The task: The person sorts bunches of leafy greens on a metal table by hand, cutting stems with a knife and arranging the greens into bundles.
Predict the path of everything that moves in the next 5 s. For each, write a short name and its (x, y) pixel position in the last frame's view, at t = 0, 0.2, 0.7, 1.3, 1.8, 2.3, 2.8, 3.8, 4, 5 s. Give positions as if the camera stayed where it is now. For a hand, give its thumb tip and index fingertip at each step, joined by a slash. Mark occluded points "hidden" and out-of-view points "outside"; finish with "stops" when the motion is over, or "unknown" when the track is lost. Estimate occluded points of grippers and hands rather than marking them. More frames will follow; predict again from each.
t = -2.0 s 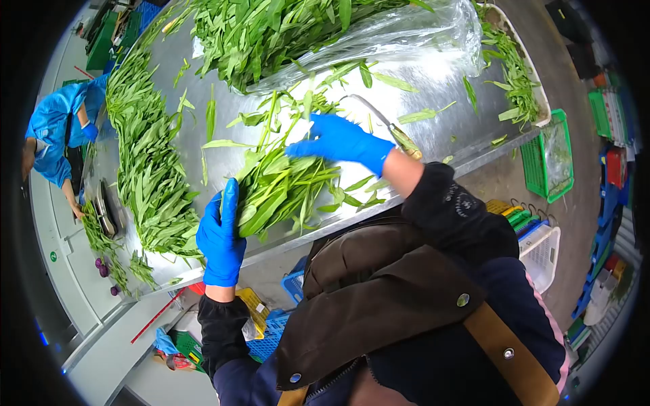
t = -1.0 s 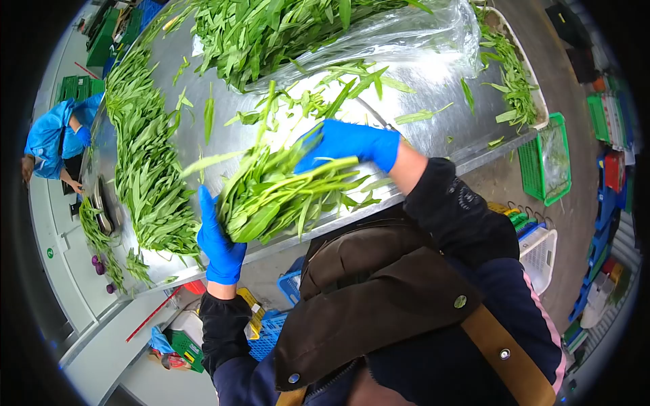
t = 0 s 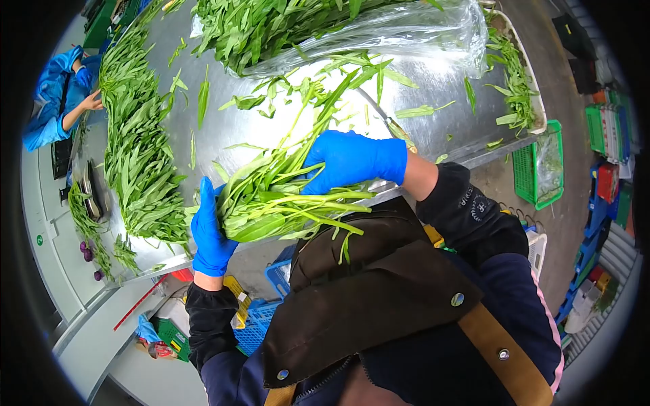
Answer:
bunch of water spinach: (274, 195) (268, 185) (265, 182) (279, 185) (292, 178) (296, 188) (300, 192) (294, 187) (291, 191) (261, 181)
left hand: (244, 214)/(204, 178) (247, 209)/(191, 171) (235, 207)/(189, 179) (244, 206)/(205, 173) (254, 204)/(220, 169) (246, 207)/(226, 169) (246, 203)/(236, 167) (256, 202)/(233, 165) (251, 205)/(227, 167) (229, 211)/(205, 170)
right hand: (307, 192)/(311, 179) (290, 165)/(288, 157) (349, 107)/(353, 88) (351, 84)/(344, 85) (301, 112)/(299, 114) (288, 136)/(282, 132) (282, 156)/(289, 148) (293, 143)/(298, 147) (326, 108)/(324, 117) (344, 86)/(329, 86)

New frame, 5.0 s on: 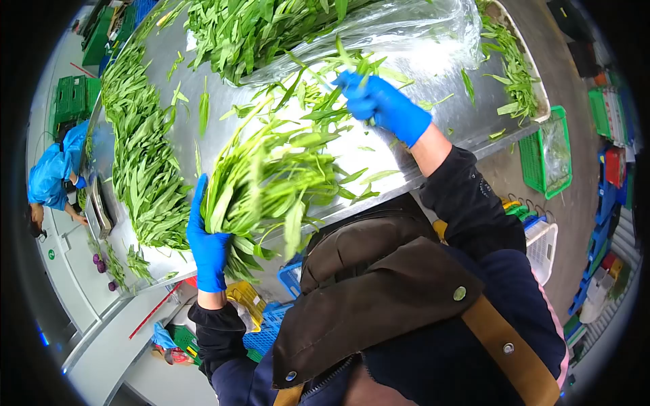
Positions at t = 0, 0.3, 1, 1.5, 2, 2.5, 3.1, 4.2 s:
bunch of water spinach: (262, 188) (255, 179) (275, 181) (278, 178) (254, 148) (261, 165) (263, 158) (287, 172)
left hand: (233, 219)/(207, 180) (242, 229)/(225, 186) (251, 238)/(238, 181) (255, 235)/(249, 192) (255, 202)/(217, 155) (247, 223)/(232, 184) (253, 206)/(226, 163) (261, 212)/(245, 171)
right hand: (336, 88)/(322, 90) (323, 97)/(321, 82) (340, 77)/(335, 74) (346, 66)/(330, 67) (268, 141)/(283, 153) (349, 58)/(365, 47) (287, 139)/(318, 107) (281, 149)/(319, 148)

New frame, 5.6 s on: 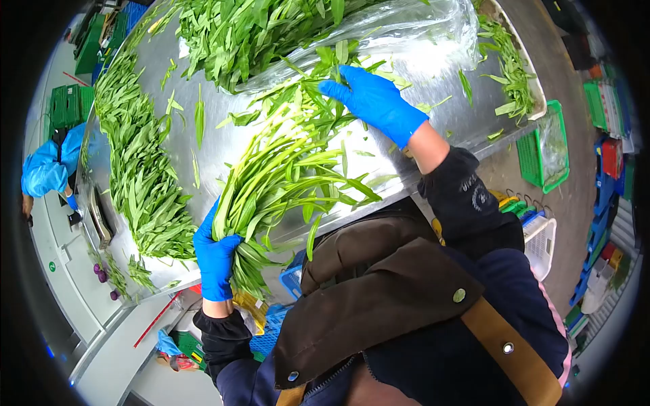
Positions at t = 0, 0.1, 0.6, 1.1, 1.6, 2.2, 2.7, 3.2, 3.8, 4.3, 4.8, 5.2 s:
bunch of water spinach: (264, 183) (255, 185) (247, 184) (250, 190) (253, 186) (246, 193) (249, 190) (242, 186) (278, 172) (253, 174) (231, 186) (218, 210)
left hand: (235, 239)/(222, 200) (232, 239)/(221, 205) (232, 234)/(225, 212) (245, 235)/(238, 210) (246, 234)/(238, 211) (242, 237)/(234, 206) (246, 237)/(241, 207) (234, 235)/(239, 236) (272, 227)/(276, 213) (249, 240)/(256, 225) (235, 249)/(229, 214) (224, 259)/(220, 227)
right hand: (324, 81)/(333, 72) (315, 107)/(332, 75) (322, 89)/(317, 102) (334, 78)/(326, 91) (321, 81)/(321, 100) (344, 88)/(343, 77) (300, 120)/(296, 130) (362, 82)/(359, 91) (373, 67)/(377, 57) (347, 121)/(328, 92) (335, 76)/(323, 77) (317, 65)/(307, 68)

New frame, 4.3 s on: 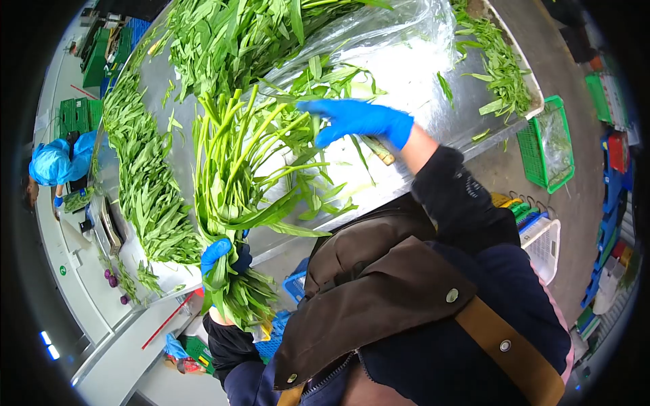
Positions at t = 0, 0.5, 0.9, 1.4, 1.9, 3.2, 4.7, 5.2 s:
bunch of water spinach: (229, 188) (213, 198) (205, 219) (162, 239) (175, 221) (208, 200) (208, 211) (207, 209)
pile of loose leaf trimmings: (320, 89) (298, 107) (295, 118) (299, 115) (317, 106) (325, 104) stops
left hand: (224, 244)/(233, 231) (216, 252)/(214, 222) (210, 260)/(208, 233) (173, 275)/(181, 264) (183, 259)/(169, 232) (243, 205)/(243, 198) (237, 238)/(236, 225) (243, 229)/(234, 221)
right hand: (309, 136)/(296, 109) (297, 95)/(289, 97) (280, 87)/(275, 90) (250, 242)/(227, 229) (269, 131)/(261, 107) (223, 187)/(234, 176) (232, 216)/(235, 213) (219, 219)/(223, 216)

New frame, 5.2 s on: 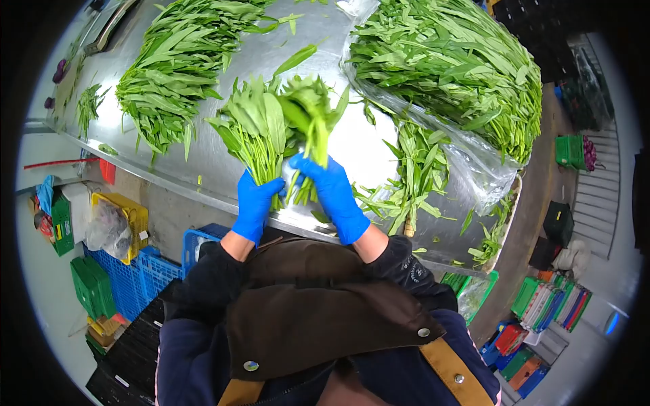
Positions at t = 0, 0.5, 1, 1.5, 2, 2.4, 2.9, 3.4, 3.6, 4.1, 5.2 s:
bunch of water spinach: (276, 132) (293, 124) (301, 121) (245, 106) (287, 121) (298, 131) (293, 136) (299, 112) (291, 138) (289, 131) (318, 133)
left hand: (281, 182)/(276, 166) (297, 181)/(296, 172) (301, 163)/(302, 148) (267, 132)/(263, 115) (297, 177)/(292, 159) (298, 173)/(303, 167) (292, 185)/(295, 176) (258, 171)/(264, 160) (292, 180)/(293, 173) (268, 179)/(275, 175) (298, 180)/(307, 173)
right hand: (300, 161)/(297, 159) (320, 164)/(314, 170) (311, 174)/(314, 165) (364, 165)/(367, 161) (341, 156)/(333, 162) (299, 187)/(300, 175) (305, 193)/(303, 181) (331, 169)/(320, 162) (286, 197)/(289, 194) (346, 171)/(326, 161) (320, 176)/(318, 172)

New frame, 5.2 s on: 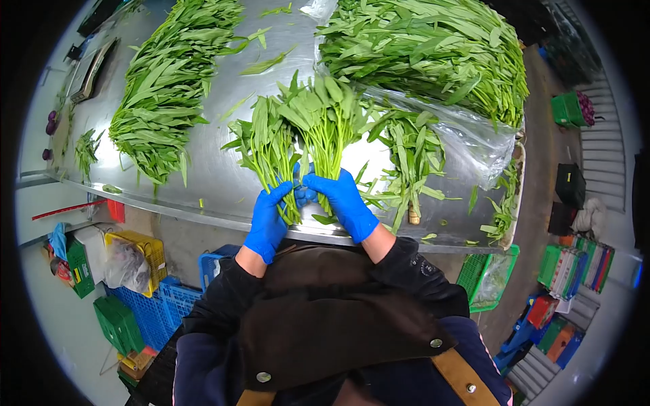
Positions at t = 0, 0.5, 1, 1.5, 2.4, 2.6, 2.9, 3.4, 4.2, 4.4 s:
bunch of water spinach: (300, 137) (305, 123) (291, 120) (292, 127) (278, 129) (279, 128) (267, 130) (178, 113) (234, 137) (218, 155)
left hand: (289, 186)/(297, 178) (284, 172)/(289, 167) (267, 169)/(275, 158) (273, 176)/(285, 164) (279, 171)/(292, 170) (287, 171)/(302, 164) (263, 177)/(273, 180) (212, 166)/(209, 150) (223, 206)/(224, 184) (200, 237)/(212, 218)
right hand: (307, 178)/(305, 174) (298, 175)/(298, 165) (347, 161)/(357, 148) (312, 163)/(310, 154) (282, 178)/(291, 177) (282, 183)/(302, 166) (298, 174)/(296, 167) (347, 122)/(344, 116) (228, 197)/(191, 174) (203, 202)/(164, 185)

